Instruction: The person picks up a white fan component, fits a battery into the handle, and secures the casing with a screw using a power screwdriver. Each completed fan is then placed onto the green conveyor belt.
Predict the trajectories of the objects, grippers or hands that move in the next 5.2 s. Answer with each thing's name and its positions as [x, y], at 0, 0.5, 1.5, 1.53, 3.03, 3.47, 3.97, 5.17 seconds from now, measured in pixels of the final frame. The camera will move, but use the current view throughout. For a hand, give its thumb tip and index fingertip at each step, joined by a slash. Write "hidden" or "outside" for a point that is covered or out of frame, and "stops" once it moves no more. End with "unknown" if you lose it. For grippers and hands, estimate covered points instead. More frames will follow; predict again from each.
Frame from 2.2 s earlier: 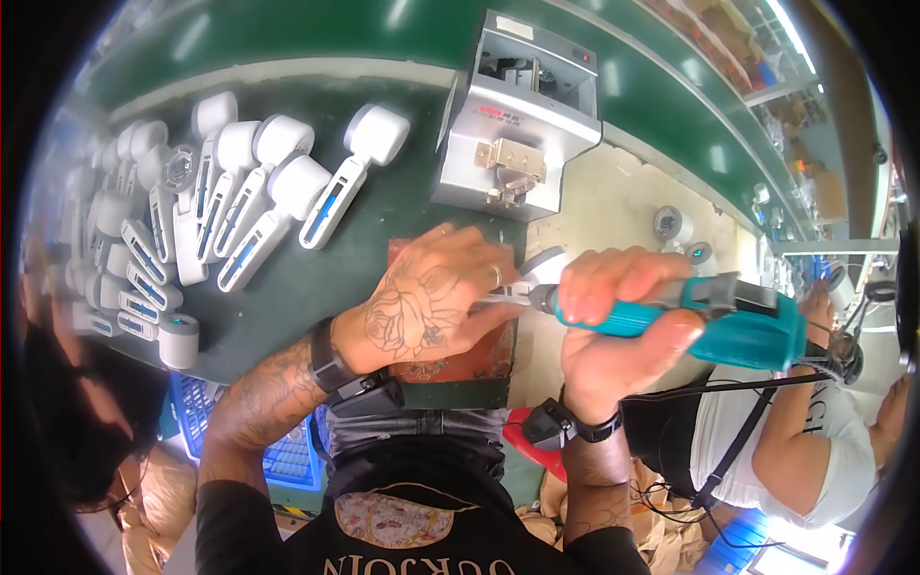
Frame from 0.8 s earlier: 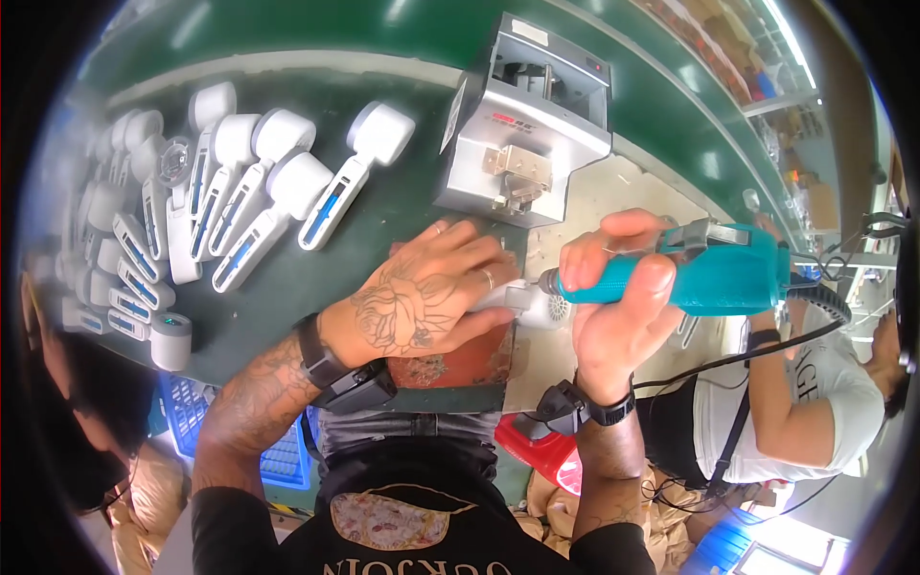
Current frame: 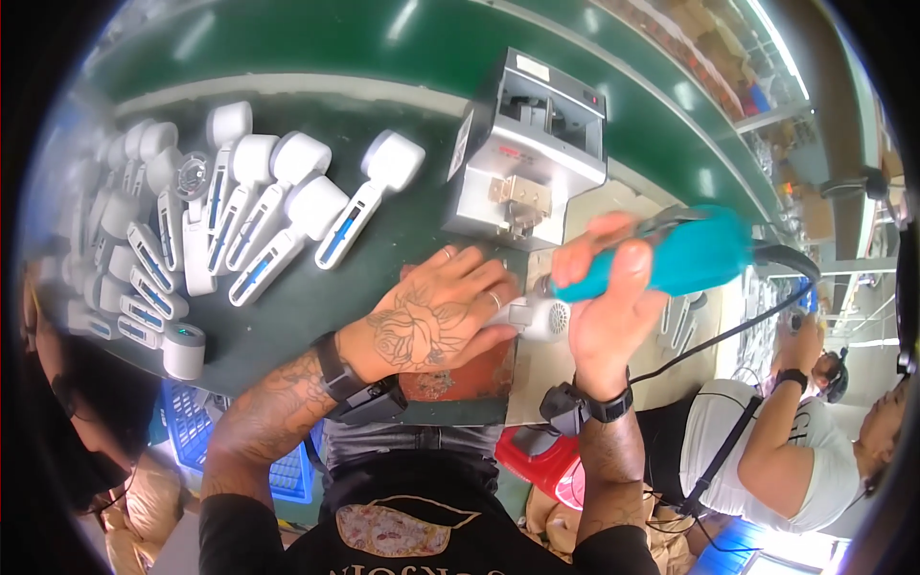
teal power screwdriver: [661, 262] [661, 229] [653, 359] [653, 360] [709, 435] [703, 423] [686, 396] [697, 398]
left hand: [502, 332]/[512, 290] [487, 319]/[503, 289] [491, 339]/[499, 325] [491, 339]/[498, 327] [483, 330]/[499, 314] [488, 333]/[506, 308] [495, 337]/[510, 311] [542, 294]/[557, 285]
right hand: [633, 241]/[591, 226] [616, 186]/[576, 194] [711, 389]/[624, 304] [711, 389]/[624, 304] [784, 392]/[789, 407] [785, 425]/[782, 405] [750, 449]/[716, 366] [757, 435]/[731, 372]

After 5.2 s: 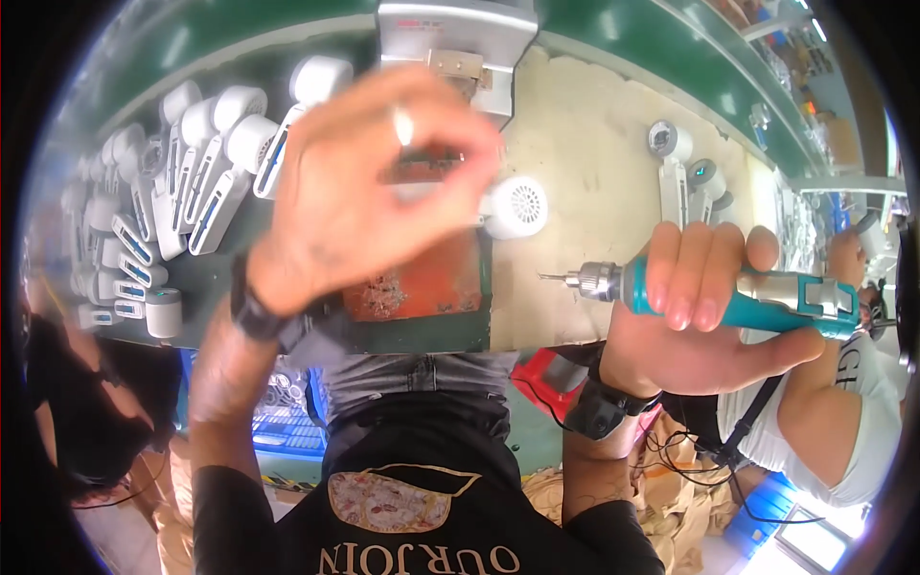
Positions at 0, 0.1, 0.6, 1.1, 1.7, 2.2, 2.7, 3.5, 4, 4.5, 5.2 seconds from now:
teal power screwdriver: [726, 296] [739, 304] [718, 293] [721, 296] [724, 297] [713, 306] [681, 123] [629, 136] [638, 174] [623, 173] [626, 174]
white handheld fan: [467, 207] [467, 207] [467, 207] [467, 207] [467, 207] [467, 207] [447, 206] [436, 198] [439, 200] stops
left hand: [470, 163]/[479, 143] [476, 242]/[484, 216] [479, 290]/[482, 269] [489, 284]/[502, 272] [518, 301]/[528, 276] [518, 310]/[527, 289] [448, 219]/[454, 171] [441, 216]/[453, 174] [443, 216]/[449, 179] stops
right hand: [819, 365]/[772, 244] [822, 365]/[778, 255] [826, 351]/[771, 251] [826, 351]/[766, 252] [829, 352]/[770, 258] [821, 364]/[754, 266] [754, 99]/[601, 39] [724, 128]/[547, 72] [728, 193]/[566, 109] [690, 188]/[553, 122] [700, 185]/[553, 130]

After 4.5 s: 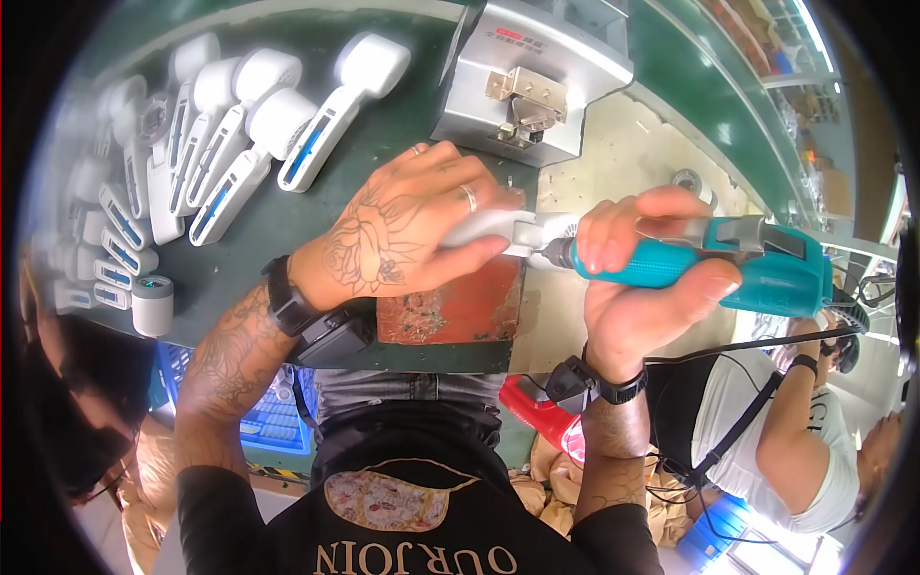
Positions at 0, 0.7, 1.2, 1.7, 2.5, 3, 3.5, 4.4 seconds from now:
teal power screwdriver: [697, 263] [699, 264] [699, 266] [689, 260] [714, 250] [683, 76] [717, 191] [762, 276]
white handheld fan: [500, 230] [501, 228] [503, 229] [502, 231] [511, 241] [504, 258] stops
left hand: [483, 240]/[507, 208] [483, 242]/[501, 210] [485, 241]/[505, 207] [486, 243]/[510, 207] [491, 253]/[509, 214] [493, 275]/[527, 224] [493, 229]/[493, 199] [560, 300]/[588, 266]
right hand: [749, 296]/[637, 189] [757, 295]/[635, 197] [732, 296]/[628, 193] [693, 270]/[604, 196] [783, 224]/[675, 158] [651, 24]/[597, 41] [797, 196]/[659, 113] [836, 286]/[798, 196]

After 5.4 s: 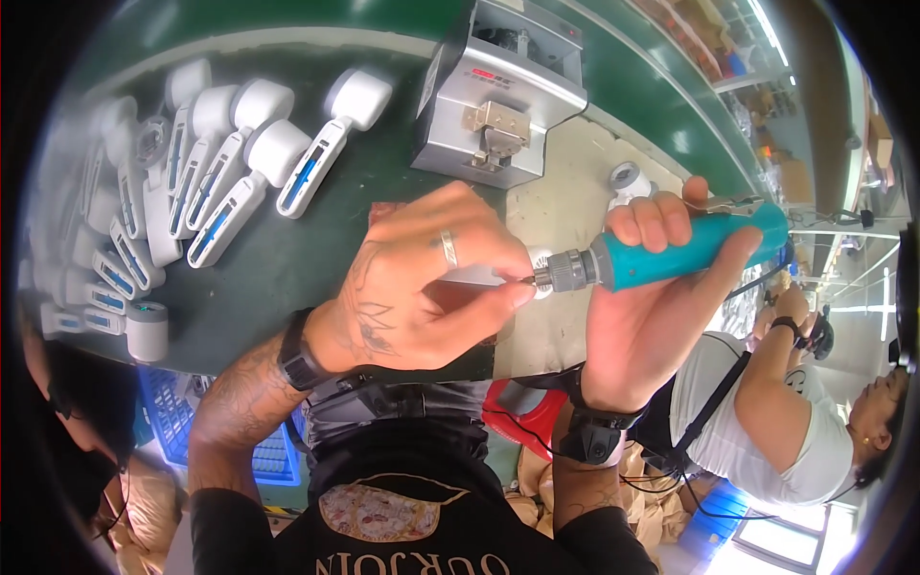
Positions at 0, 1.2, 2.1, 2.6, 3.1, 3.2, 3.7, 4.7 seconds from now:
teal power screwdriver: [676, 249] [682, 192] [661, 171] [702, 282] [691, 386] [690, 378] [664, 375] [684, 381]
white handheld fan: [477, 275] [477, 275] [477, 275] [477, 275] [502, 269] [498, 286] [470, 295] hidden
left hand: [507, 285]/[517, 269] [471, 199]/[463, 187] [462, 213]/[468, 195] [497, 134]/[505, 122] [480, 291]/[498, 251] [473, 308]/[486, 270] [459, 320]/[476, 279] [599, 219]/[588, 186]
right hand: [762, 249]/[704, 187] [729, 173]/[650, 112] [712, 147]/[613, 107] [753, 292]/[688, 221] [704, 414]/[659, 340] [699, 407]/[652, 332] [672, 405]/[628, 327] [677, 395]/[652, 332]

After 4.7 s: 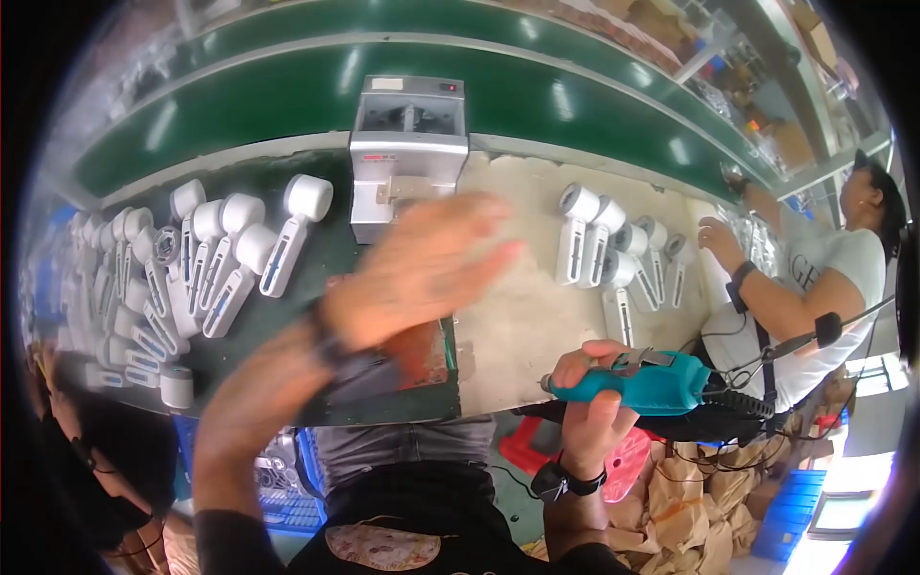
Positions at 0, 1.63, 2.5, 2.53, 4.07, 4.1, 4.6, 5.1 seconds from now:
teal power screwdriver: [632, 385] [518, 259] [507, 257] [510, 252] [477, 205] [476, 205] [461, 130] [491, 234]
white handheld fan: [572, 234] [430, 318] [423, 312] [423, 311] [415, 296] [414, 297] [416, 297] [421, 292]
left hand: [505, 246]/[492, 219] [429, 332]/[431, 296] [427, 322]/[419, 296] [427, 321]/[420, 295] [414, 315]/[411, 275] [413, 315]/[410, 274] [412, 315]/[414, 274] [408, 306]/[409, 274]
right hand: [611, 401]/[595, 342] [555, 269]/[476, 223] [531, 261]/[465, 217] [530, 258]/[466, 213] [439, 206]/[435, 217] [436, 207]/[433, 218] [421, 115]/[416, 133] [466, 227]/[451, 211]

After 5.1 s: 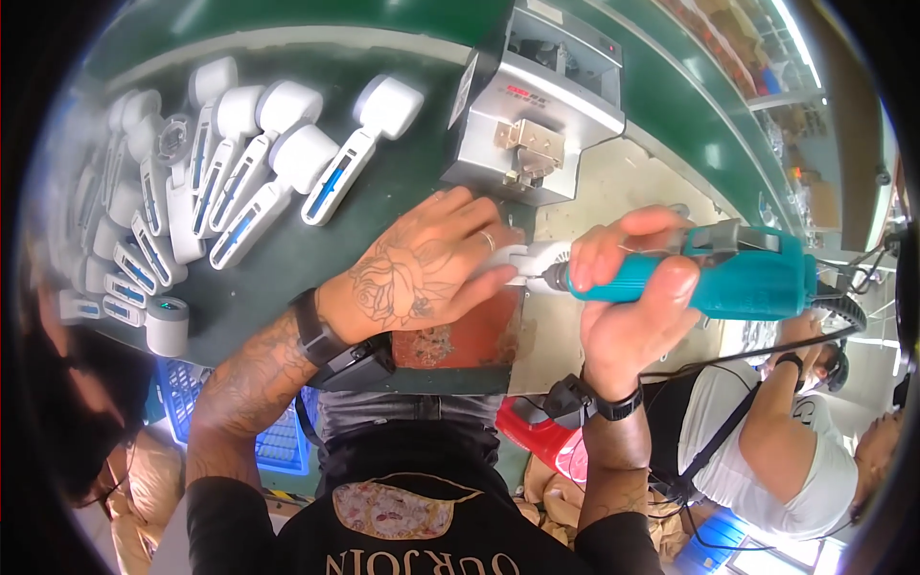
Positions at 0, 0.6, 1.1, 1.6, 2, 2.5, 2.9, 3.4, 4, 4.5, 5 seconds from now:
teal power screwdriver: [690, 276] [667, 283] [708, 366] [691, 400] [692, 434] [681, 425] [671, 352] [728, 257] [662, 158] [675, 234] [665, 223]
white handheld fan: [515, 263] [511, 267] [500, 319] hidden hidden hidden hidden hidden hidden hidden hidden
white handheld fan: hidden hidden hidden hidden [680, 252] [654, 249] [531, 287] [514, 271] stops
left hand: [500, 278]/[510, 241] [497, 280]/[514, 247] [480, 335]/[503, 301] [152, 143]/[139, 118] [679, 269]/[664, 242] [654, 256]/[645, 235] [520, 308]/[537, 277] [514, 284]/[521, 246] [498, 283]/[513, 241] stops
right hand: [694, 274]/[625, 212] [642, 282]/[600, 253] [758, 378]/[705, 341] [697, 418]/[655, 366] [687, 466]/[644, 407] [665, 449]/[638, 386] [649, 366]/[618, 306] [768, 277]/[666, 181] [640, 142]/[586, 126] [678, 239]/[608, 189] [651, 213]/[595, 204]

